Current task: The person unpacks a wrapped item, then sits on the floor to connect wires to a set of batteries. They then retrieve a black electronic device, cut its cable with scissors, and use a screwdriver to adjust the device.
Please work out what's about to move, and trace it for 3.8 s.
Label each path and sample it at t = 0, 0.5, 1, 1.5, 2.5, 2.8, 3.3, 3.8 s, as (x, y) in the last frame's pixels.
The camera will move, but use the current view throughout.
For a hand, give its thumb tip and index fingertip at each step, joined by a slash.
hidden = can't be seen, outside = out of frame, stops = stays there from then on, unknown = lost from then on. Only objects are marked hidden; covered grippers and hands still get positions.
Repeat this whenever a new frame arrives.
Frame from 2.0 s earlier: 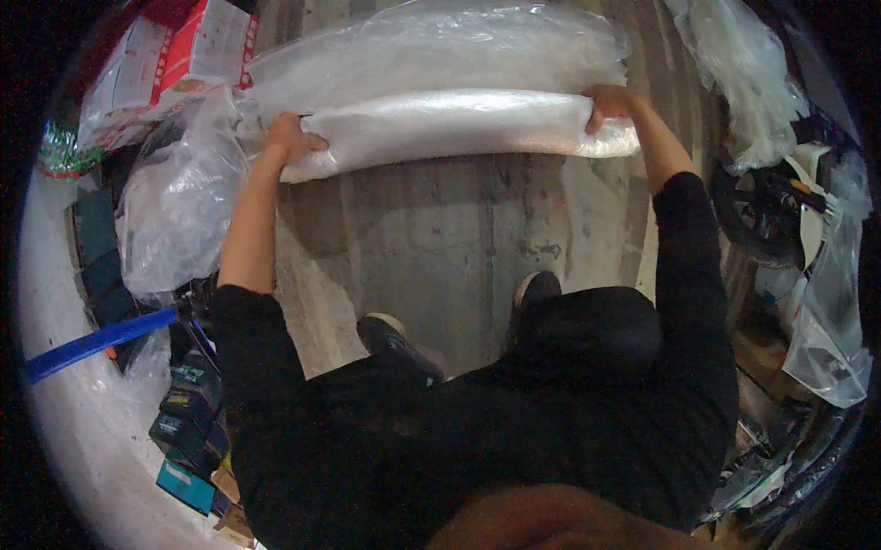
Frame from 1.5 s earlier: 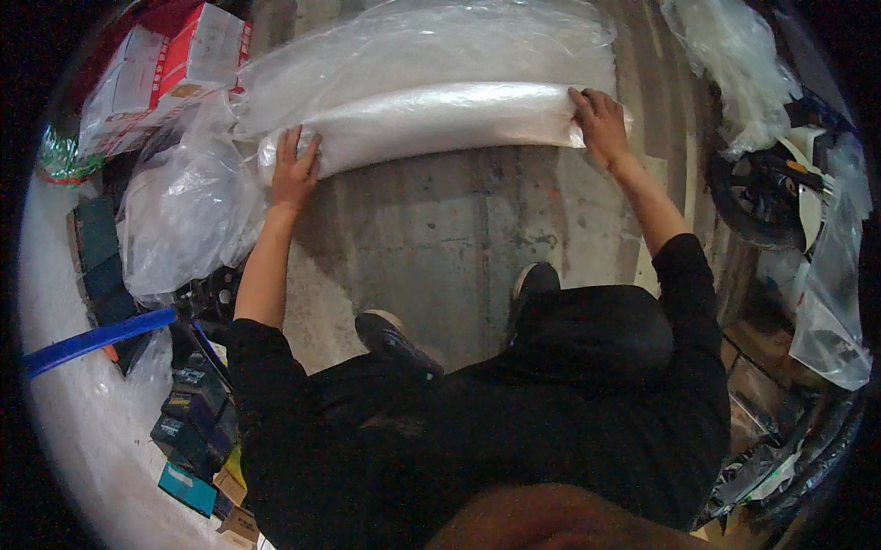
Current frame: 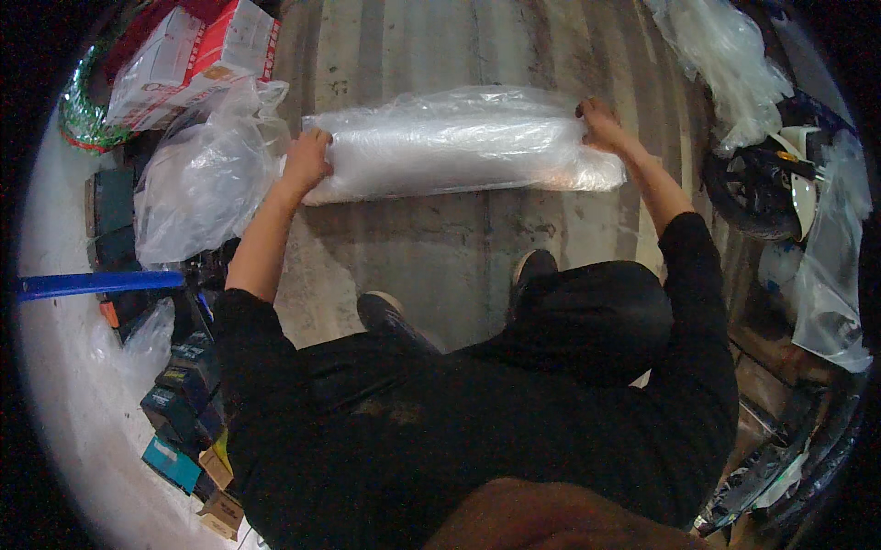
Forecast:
rolled clear plastic sheeting: (457, 148) (454, 157) (448, 147) (459, 143) (480, 127) (497, 121) (475, 36) (430, 103)
left hand: (324, 169)/(327, 134) (337, 200)/(340, 154) (333, 181)/(335, 146) (318, 177)/(331, 149) (327, 146)/(329, 134) (343, 171)/(347, 154) (420, 129)/(412, 124) (421, 141)/(439, 142)
right hand: (586, 132)/(583, 116) (581, 181)/(576, 143) (582, 170)/(571, 131) (593, 160)/(580, 139) (634, 160)/(622, 131) (656, 201)/(650, 176) (588, 89)/(591, 71) (439, 161)/(446, 138)

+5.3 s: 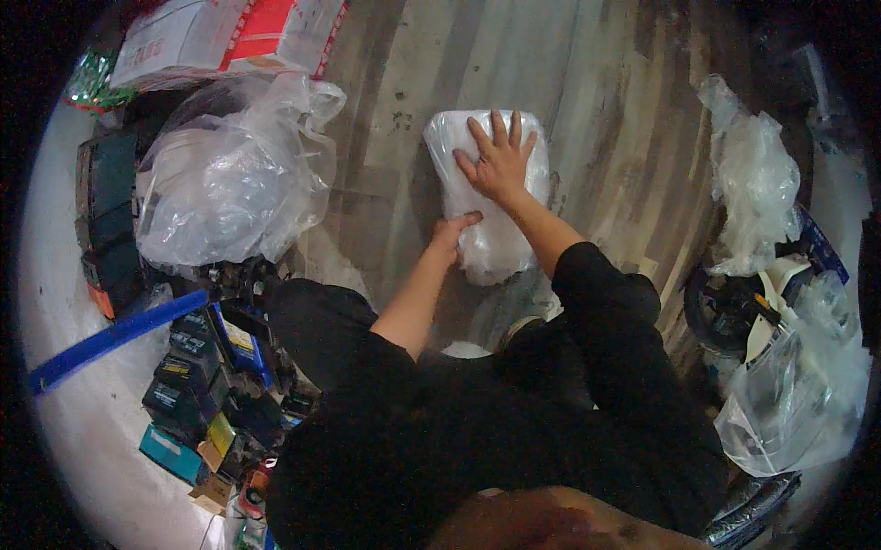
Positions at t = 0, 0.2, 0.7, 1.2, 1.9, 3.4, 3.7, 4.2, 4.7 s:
rolled clear plastic sheeting: (486, 192) (497, 195) (489, 192) (484, 206) outside hidden hidden hidden hidden
left hand: (478, 218)/(477, 216) (484, 222)/(481, 221) (486, 217)/(476, 218) (492, 237)/(473, 229) outside unknown
right hand: (458, 155)/(472, 122) (468, 156)/(479, 125) (467, 153)/(477, 122) (524, 163)/(563, 130) outside unknown

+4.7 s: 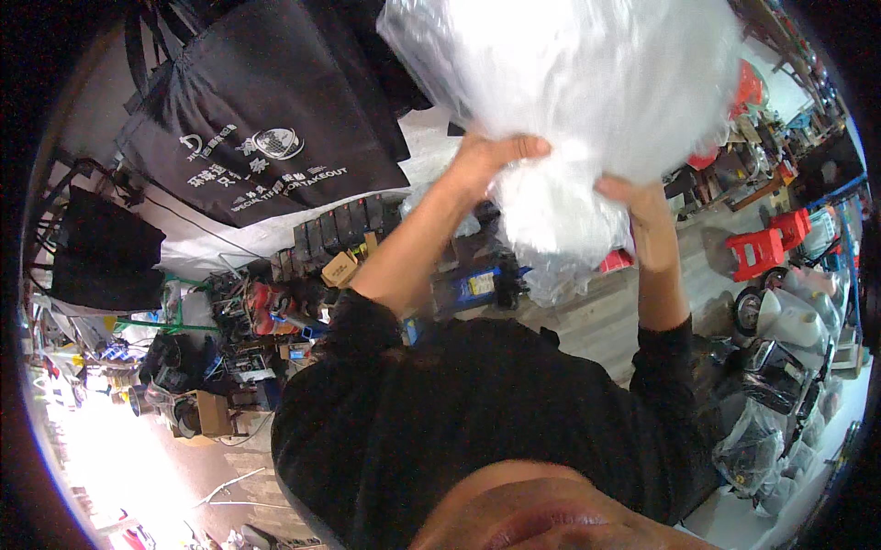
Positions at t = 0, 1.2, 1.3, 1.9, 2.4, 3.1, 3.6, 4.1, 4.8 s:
rolled clear plastic sheeting: (564, 89) (495, 52) (501, 50) (460, 42) (428, 34) (391, 70) (398, 59) (371, 54) hidden
black tote bag with white print: (268, 124) (288, 123) (291, 120) (277, 127) (266, 131) (265, 133) (277, 128) (269, 143) (274, 129)
left hand: (548, 149)/(536, 122) (364, 118)/(357, 117) (367, 118)/(361, 117) (400, 108)/(392, 105) (412, 116)/(405, 111) (398, 116)/(389, 110) (389, 116)/(380, 110) (370, 127)/(362, 122) (405, 118)/(395, 110)
right hand: (593, 190)/(595, 141) (542, 84)/(561, 38) (544, 80)/(565, 36) (478, 34)/(481, 2) outside (447, 88)/(368, 46) (360, 50)/(327, 17) (391, 55)/(364, 16) (340, 51)/(327, 43)

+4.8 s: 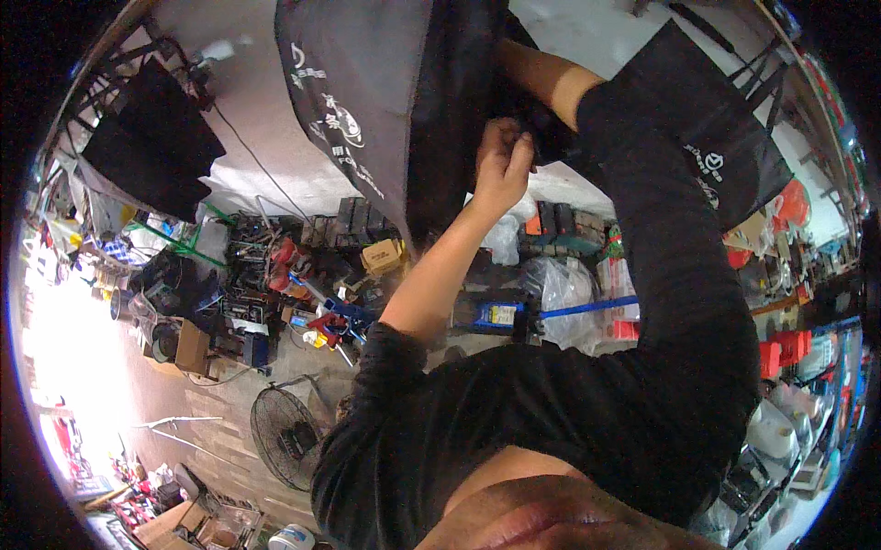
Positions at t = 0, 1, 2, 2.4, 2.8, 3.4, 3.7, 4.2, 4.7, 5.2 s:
black tote bag with white print: (399, 96) (372, 97) (372, 97) (372, 97) (372, 97) (372, 97) (372, 97) hidden hidden hidden
left hand: (526, 140)/(517, 129) (404, 452)/(397, 447) outside outside (156, 512)/(158, 509) (124, 469)/(125, 468) (109, 440)/(111, 439) (92, 392)/(94, 391) (100, 367)/(102, 366) (126, 352)/(127, 351)
right hand: (469, 49)/(458, 36) (442, 454)/(424, 448) outside (227, 549)/(223, 542) (186, 486)/(188, 477) (128, 457)/(129, 452) (143, 414)/(147, 411) (138, 393)/(143, 397) (110, 355)/(114, 359) (144, 361)/(147, 362)

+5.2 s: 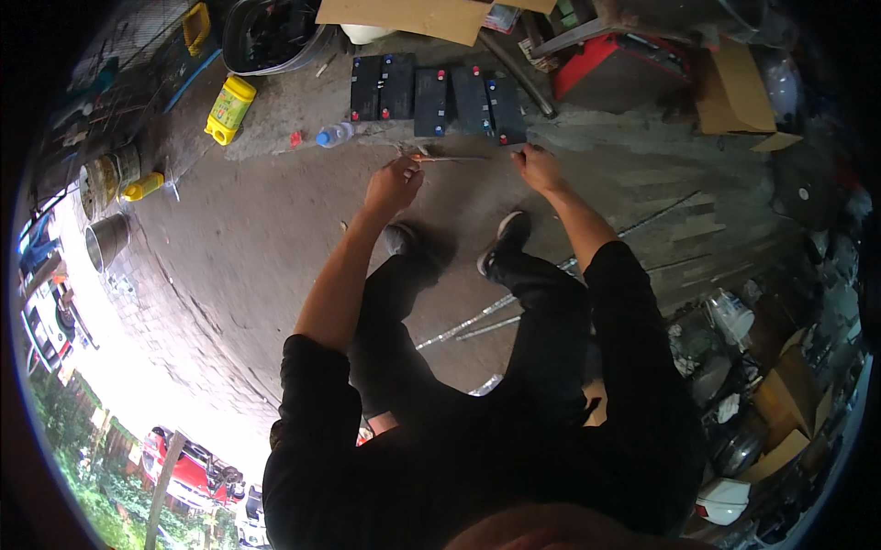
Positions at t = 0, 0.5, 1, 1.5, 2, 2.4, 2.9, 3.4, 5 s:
left hand: (418, 170)/(413, 166) (439, 126)/(438, 114) (447, 124)/(448, 115) (445, 119)/(440, 108) (444, 119)/(438, 109) (444, 121)/(437, 112) (448, 118)/(436, 109) (444, 121)/(435, 107) (448, 115)/(435, 112)
right hand: (511, 153)/(523, 152) (498, 127)/(508, 120) (511, 126)/(519, 121) (504, 130)/(511, 121) (503, 129)/(508, 123) (504, 129)/(507, 123) (503, 128)/(509, 122) stops

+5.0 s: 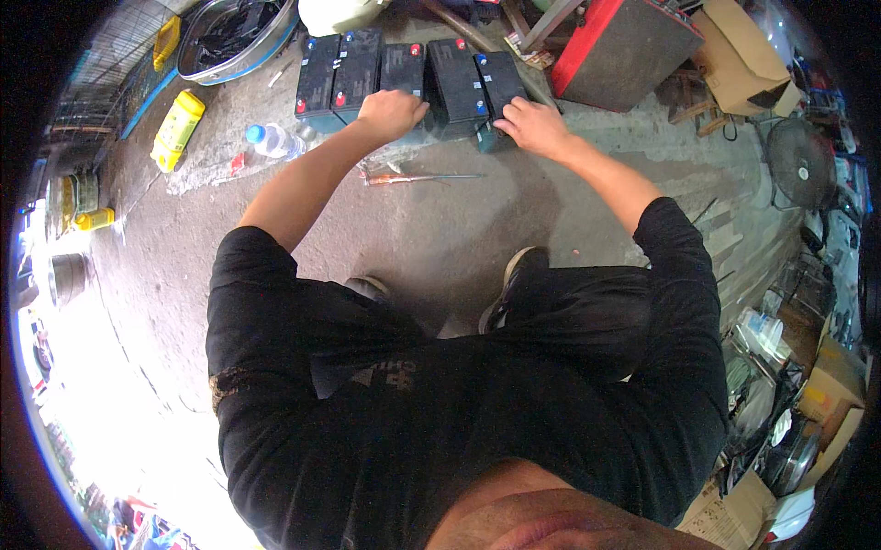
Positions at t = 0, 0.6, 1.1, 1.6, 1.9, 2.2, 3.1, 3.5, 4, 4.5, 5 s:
left hand: (427, 109)/(409, 112) (428, 108)/(406, 113) (417, 117)/(407, 102) (424, 110)/(406, 107) (420, 115)/(407, 100) (416, 114)/(407, 103) (402, 86)/(393, 83) (403, 66)/(402, 64) (423, 59)/(408, 54) (419, 51)/(411, 53) (418, 49)/(405, 54)
right hand: (498, 126)/(514, 118) (495, 97)/(491, 97) (472, 105)/(485, 99) (473, 102)/(483, 94) (475, 108)/(480, 100) (473, 104)/(481, 96) (474, 110)/(478, 99) (473, 108)/(477, 99) (477, 108)/(483, 102) (476, 110)/(482, 102) (475, 48)/(472, 52)

